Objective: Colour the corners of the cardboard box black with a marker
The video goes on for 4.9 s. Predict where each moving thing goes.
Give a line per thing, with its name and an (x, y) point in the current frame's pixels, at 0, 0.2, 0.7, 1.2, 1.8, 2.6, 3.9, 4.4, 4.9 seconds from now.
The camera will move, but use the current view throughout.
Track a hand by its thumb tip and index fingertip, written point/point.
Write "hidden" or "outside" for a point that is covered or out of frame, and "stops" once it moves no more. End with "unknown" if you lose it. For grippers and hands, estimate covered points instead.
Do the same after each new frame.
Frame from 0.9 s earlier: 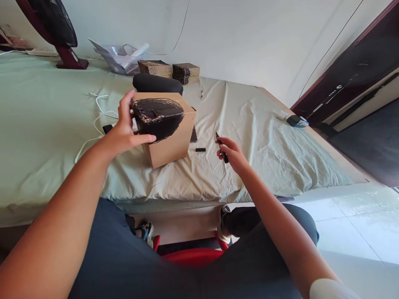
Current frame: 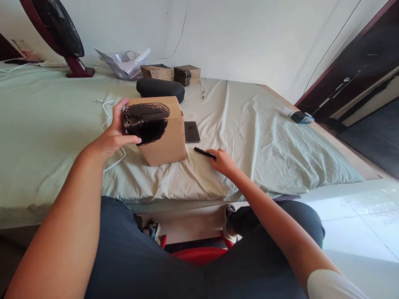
cardboard box with blackened corner: (157, 129) (157, 129) (158, 129) (158, 128) (159, 128) (164, 128) (199, 145) (210, 142) (202, 142)
black marker: (208, 154) (205, 153) (201, 148) (214, 150) (213, 152) hidden hidden hidden hidden
black marker cap: (198, 150) (195, 149) (192, 144) (217, 137) (217, 140) hidden hidden hidden hidden
left hand: (142, 142)/(129, 99) (143, 142)/(129, 100) (145, 141)/(129, 99) (145, 141)/(130, 99) (146, 140)/(130, 98) (149, 139)/(130, 98) (142, 133)/(164, 147) (176, 167)/(178, 147) (169, 151)/(167, 142)
right hand: (213, 159)/(205, 151) (209, 157)/(203, 150) (200, 150)/(199, 150) (208, 144)/(212, 151) (223, 126)/(218, 144) unknown

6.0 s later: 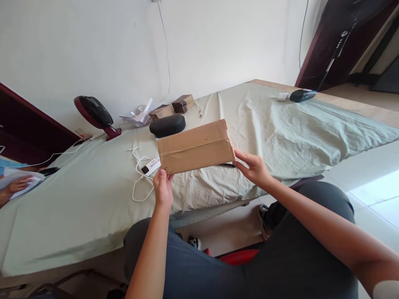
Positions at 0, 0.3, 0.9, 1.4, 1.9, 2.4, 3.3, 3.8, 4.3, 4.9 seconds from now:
cardboard box with blackened corner: (195, 147) (210, 143) (208, 149) (201, 153) (209, 150) (206, 153) (194, 162) (178, 163) stops
left hand: (161, 168)/(168, 163) (186, 176)/(183, 170) (186, 175)/(182, 171) (181, 170)/(182, 167) (192, 175)/(183, 163) (185, 179)/(174, 158) (163, 173)/(169, 163) (163, 175)/(152, 160) (167, 171)/(151, 159) (176, 175)/(158, 158)
right hand: (233, 164)/(230, 149) (245, 158)/(233, 145) (244, 156)/(232, 143) (231, 170)/(228, 143) (239, 152)/(230, 150) (237, 157)/(227, 154) (223, 170)/(217, 167) (221, 172)/(219, 165) (224, 163)/(223, 162) (224, 167)/(226, 168)

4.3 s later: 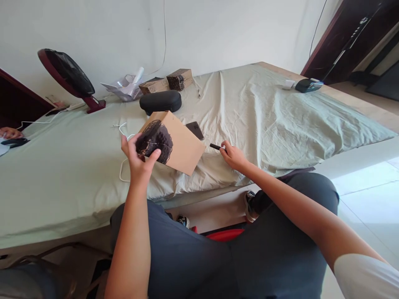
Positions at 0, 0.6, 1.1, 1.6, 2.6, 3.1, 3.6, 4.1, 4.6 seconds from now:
cardboard box with blackened corner: (170, 143) (173, 144) (173, 144) (172, 143) (178, 137) (177, 141) (176, 144) (179, 138) (180, 141)
black marker: (222, 149) (227, 151) (231, 155) (237, 141) (209, 148) (210, 158) (213, 163) (229, 134) (208, 166)
left hand: (160, 151)/(141, 135) (170, 156)/(150, 136) (169, 156)/(150, 136) (168, 153)/(139, 132) (184, 154)/(147, 132) unknown
right hand: (221, 148)/(220, 147) (221, 153)/(222, 154) (218, 154)/(221, 152) (237, 146)/(229, 142) (198, 146)/(199, 144) (198, 153)/(200, 154) (198, 150)/(201, 154) (210, 129)/(211, 131) (193, 160)/(197, 162)

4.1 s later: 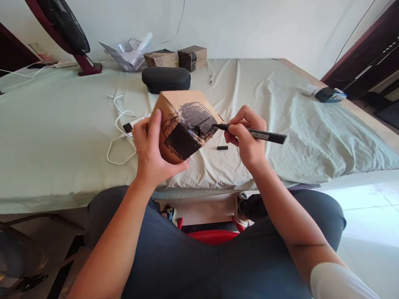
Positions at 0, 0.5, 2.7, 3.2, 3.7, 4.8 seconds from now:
cardboard box with blackened corner: (185, 126) (186, 129) hidden hidden (156, 126) (180, 135)
black marker: (251, 133) (220, 170) (236, 140) (240, 148) (240, 144) (261, 150)
black marker cap: (223, 148) hidden (221, 142) (226, 156) (223, 150) hidden
black smartphone: (203, 120) (203, 120) (203, 120) (203, 120) (203, 120) (219, 141)
left hand: (190, 159)/(158, 110) (190, 156)/(147, 107) unknown
right hand: (228, 123)/(229, 125) (201, 159)/(205, 162) (223, 145)/(220, 145) (221, 155)/(221, 157) (215, 151)/(219, 146) (230, 128)/(209, 131)

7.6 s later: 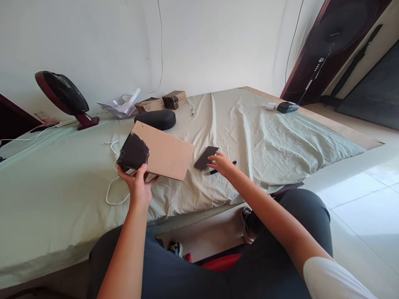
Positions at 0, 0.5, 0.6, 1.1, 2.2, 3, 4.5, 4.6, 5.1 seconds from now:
cardboard box with blackened corner: (157, 153) (169, 151) (174, 151) (189, 152) (189, 160) (187, 159) (178, 155) (178, 155) (170, 165)
left hand: (147, 166)/(124, 161) (156, 166)/(142, 164) (156, 166)/(145, 164) (158, 170)/(155, 163) (164, 179)/(156, 157) (153, 179)/(164, 163) (146, 173)/(149, 156) (147, 177)/(148, 155) (135, 182)/(147, 160)
right hand: (207, 159)/(210, 151) (203, 148)/(196, 147) (205, 149)/(198, 147) (213, 157)/(211, 138) (211, 163)/(214, 138) (219, 149)/(219, 152) (208, 164)/(211, 156) (207, 168)/(207, 155) (203, 167)/(197, 168)

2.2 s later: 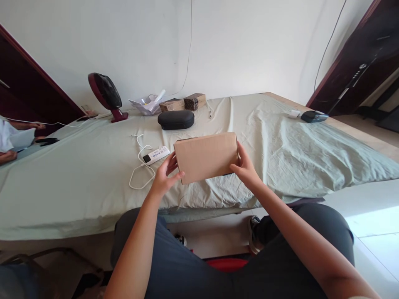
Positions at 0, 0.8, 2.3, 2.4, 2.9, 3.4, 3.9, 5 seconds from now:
cardboard box with blackened corner: (206, 158) (204, 156) (197, 152) (198, 152) (189, 160) (187, 161) (183, 166) (186, 162)
left hand: (183, 172)/(177, 152) (174, 170)/(185, 158) (169, 163)/(172, 149) (171, 167)/(171, 149) (159, 170)/(171, 153) (156, 161)/(168, 153) (149, 162)/(163, 159) (166, 167)/(173, 157)
right hand: (227, 164)/(232, 141) (236, 151)/(235, 155) (223, 164)/(226, 157) (222, 168)/(223, 156) (218, 166)/(212, 167) (206, 184)/(206, 175) (209, 174)/(200, 183) (206, 176)/(210, 172)

